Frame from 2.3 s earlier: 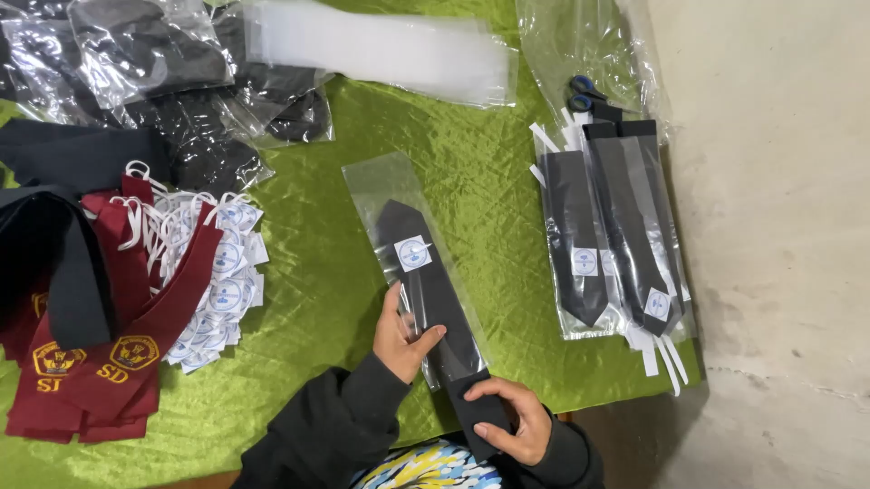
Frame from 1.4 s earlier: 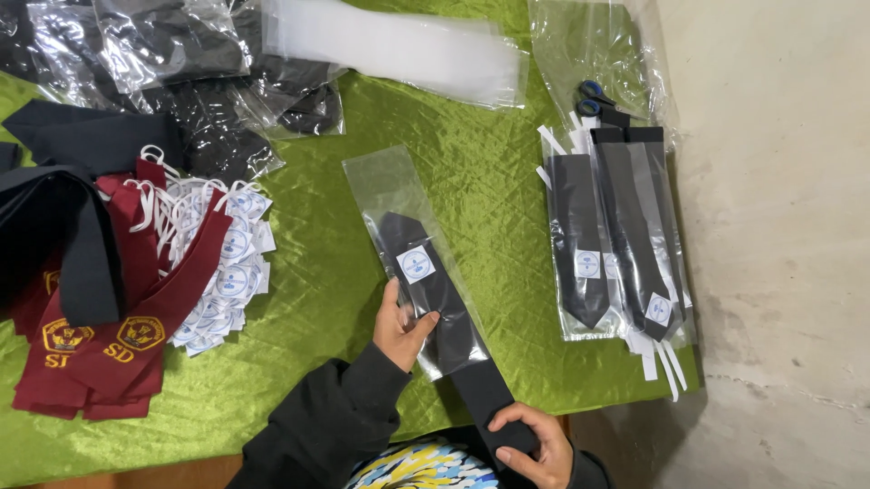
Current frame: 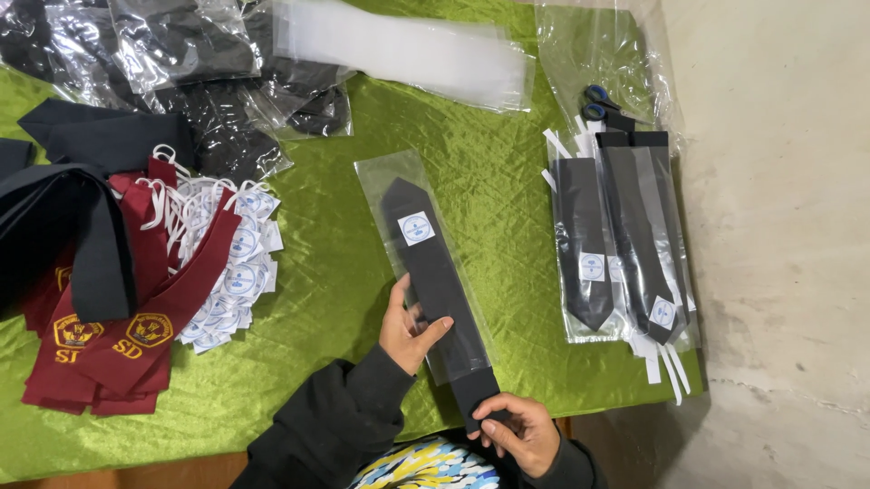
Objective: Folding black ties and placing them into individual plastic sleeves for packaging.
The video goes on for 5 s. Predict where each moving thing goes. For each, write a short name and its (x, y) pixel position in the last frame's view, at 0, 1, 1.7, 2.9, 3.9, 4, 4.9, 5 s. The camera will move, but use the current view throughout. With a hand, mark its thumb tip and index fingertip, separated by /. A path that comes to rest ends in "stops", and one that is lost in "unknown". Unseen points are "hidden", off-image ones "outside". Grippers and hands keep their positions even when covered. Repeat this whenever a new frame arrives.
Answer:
black tie with white label: (440, 299) (432, 284) (435, 284) (439, 338) (579, 338) (655, 315) (635, 237) (635, 239)
clear plastic sleeve: (424, 265) (426, 269) (428, 270) (427, 323) (552, 344) (613, 330) (634, 244) (635, 247)
left hand: (444, 320)/(406, 273) (447, 324)/(415, 275) (449, 323)/(414, 275) (415, 270)/(418, 265) (483, 403)/(490, 384) (486, 417)/(494, 406) (475, 408)/(485, 375) (475, 409)/(486, 376)
right hand: (489, 422)/(477, 409) (477, 407)/(467, 396) (474, 403)/(465, 392) (486, 412)/(493, 388) (580, 332)/(581, 303) (634, 320)/(635, 280) (627, 203)/(663, 168) (633, 205)/(673, 165)

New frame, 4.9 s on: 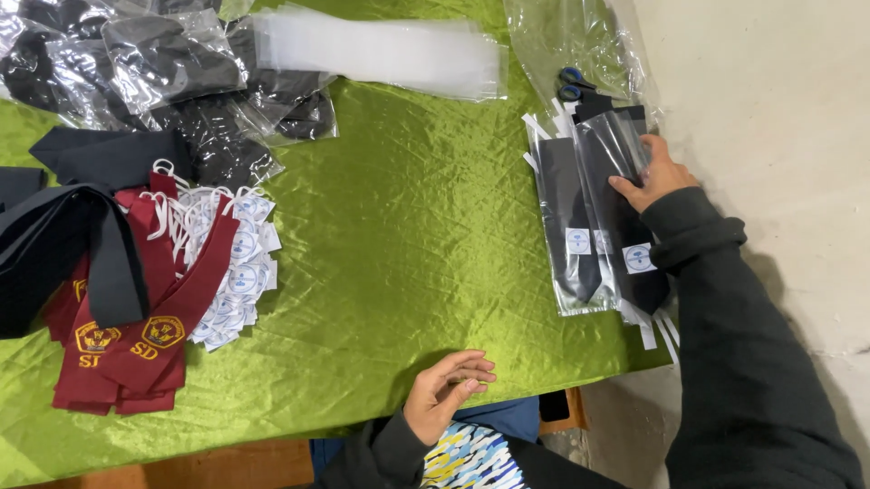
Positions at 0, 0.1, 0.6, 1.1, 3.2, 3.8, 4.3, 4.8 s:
black tie with white label: (623, 211) (622, 212) (605, 214) stops
bunch of black ties: (111, 155) (111, 155) (111, 155) (111, 155) (38, 163) (75, 179) hidden hidden
left hand: (475, 384)/(483, 353) (475, 384)/(484, 353) (430, 394)/(431, 361) (148, 315)/(135, 302) (32, 202)/(15, 169) (116, 179)/(46, 149) unknown
right hand: (611, 178)/(644, 141) (615, 179)/(651, 136) (487, 333)/(492, 299) (481, 331)/(475, 313) (476, 330)/(475, 312) (479, 328)/(476, 310) stops

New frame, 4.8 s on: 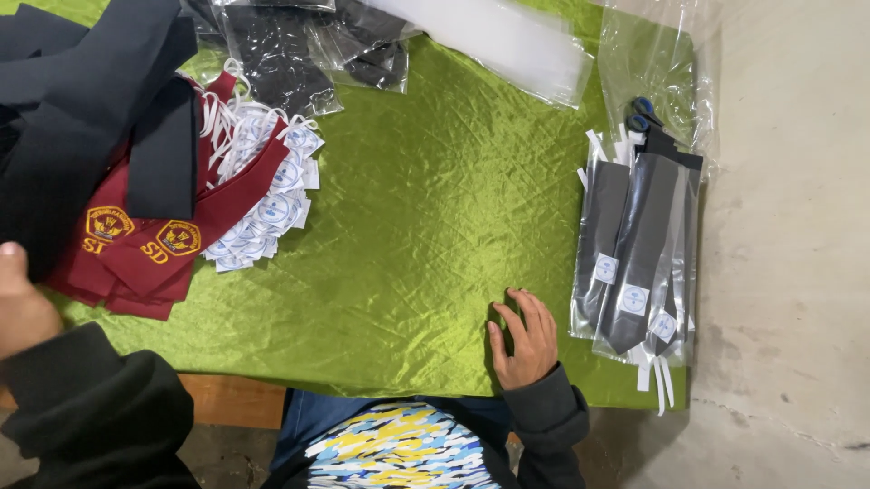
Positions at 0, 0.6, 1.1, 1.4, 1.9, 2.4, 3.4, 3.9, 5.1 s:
plain black tie: hidden hidden hidden hidden (410, 173) (476, 261) (440, 201) (450, 208) (457, 233)
right hand: (494, 322)/(496, 305) (495, 323)/(497, 305) (493, 322)/(496, 306) (493, 322)/(497, 305) (488, 326)/(488, 308) (482, 242)/(459, 234) (463, 203)/(453, 201) (509, 173)/(469, 182) (489, 163)/(465, 189)

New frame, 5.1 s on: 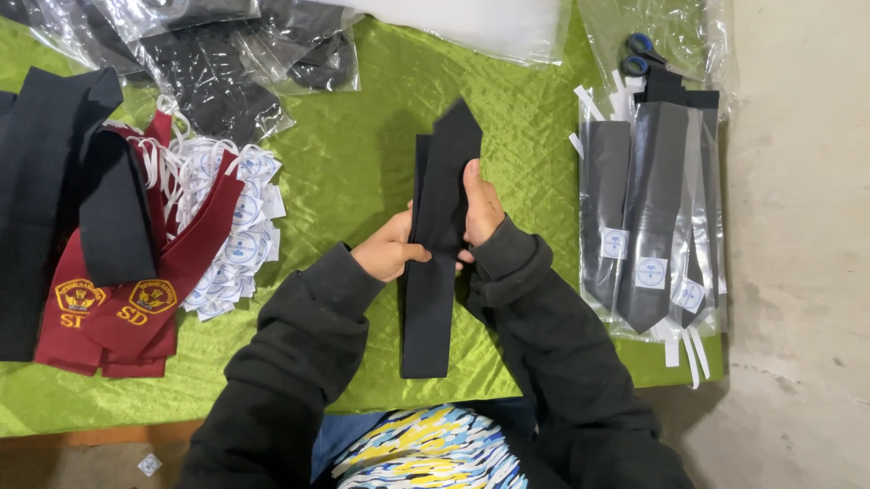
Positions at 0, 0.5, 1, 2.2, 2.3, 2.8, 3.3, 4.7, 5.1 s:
plain black tie: (436, 240) (436, 240) (432, 239) (420, 238) (420, 235) (425, 234) (427, 237) (358, 217) (391, 214)
left hand: (437, 265)/(458, 209) (438, 265)/(455, 210) (440, 260)/(459, 216) (391, 194)/(415, 206) (403, 188)/(429, 203) (417, 195)/(424, 198) (420, 200)/(428, 204) (345, 175)/(380, 168) (372, 231)/(415, 198)
right hand: (455, 161)/(439, 189) (408, 197)/(423, 196) (456, 156)/(425, 183) (460, 173)/(439, 203) (443, 179)/(432, 200) (452, 172)/(448, 201) (414, 196)/(429, 197) (478, 181)/(453, 177) (497, 155)/(480, 143)

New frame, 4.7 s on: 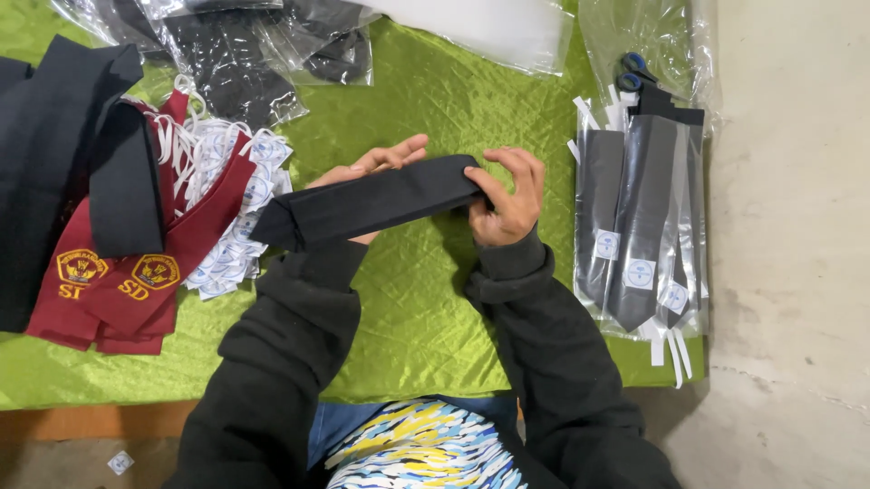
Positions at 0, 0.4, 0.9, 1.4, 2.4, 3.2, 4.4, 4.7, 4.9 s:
plain black tie: (370, 204) (401, 203) (410, 209) (417, 208) (385, 240) (321, 243) (316, 249) stops
left hand: (360, 162)/(394, 158) (384, 217)/(426, 189) (389, 189)/(410, 167) (380, 205)/(405, 150) (243, 384)/(237, 304) unknown
right hand: (487, 175)/(463, 169) (502, 154)/(488, 141) (420, 216)/(413, 196) (415, 224)/(407, 185) (523, 138)/(507, 148) (492, 151)/(525, 124) (517, 139)/(534, 121) (524, 141)/(536, 120) (524, 142)/(536, 122)

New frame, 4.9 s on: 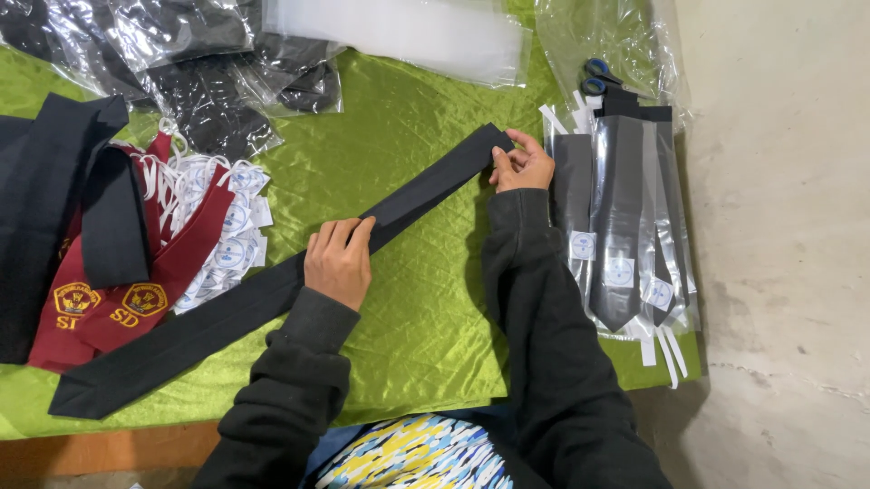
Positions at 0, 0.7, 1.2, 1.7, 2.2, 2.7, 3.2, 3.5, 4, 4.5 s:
plain black tie: (299, 272) (297, 278) (294, 278) (295, 268) (288, 283) (292, 282) (286, 284) (287, 282) stops
left hand: (364, 236)/(372, 221) (379, 225)/(362, 207) (306, 231)/(308, 232) (183, 309)/(167, 303) (79, 397)/(57, 400) (88, 399)/(70, 391) (351, 264)/(325, 236) (353, 266)/(334, 246) (343, 275)/(342, 259) (348, 269)/(342, 264)
right hand: (499, 152)/(509, 133) (413, 202)/(403, 169) (443, 175)/(434, 168) (448, 175)/(448, 162) (446, 178)/(446, 162) (453, 178)/(452, 165) (454, 175)/(452, 159) (452, 174)/(450, 161) (334, 310)/(322, 253) (424, 216)/(434, 167)

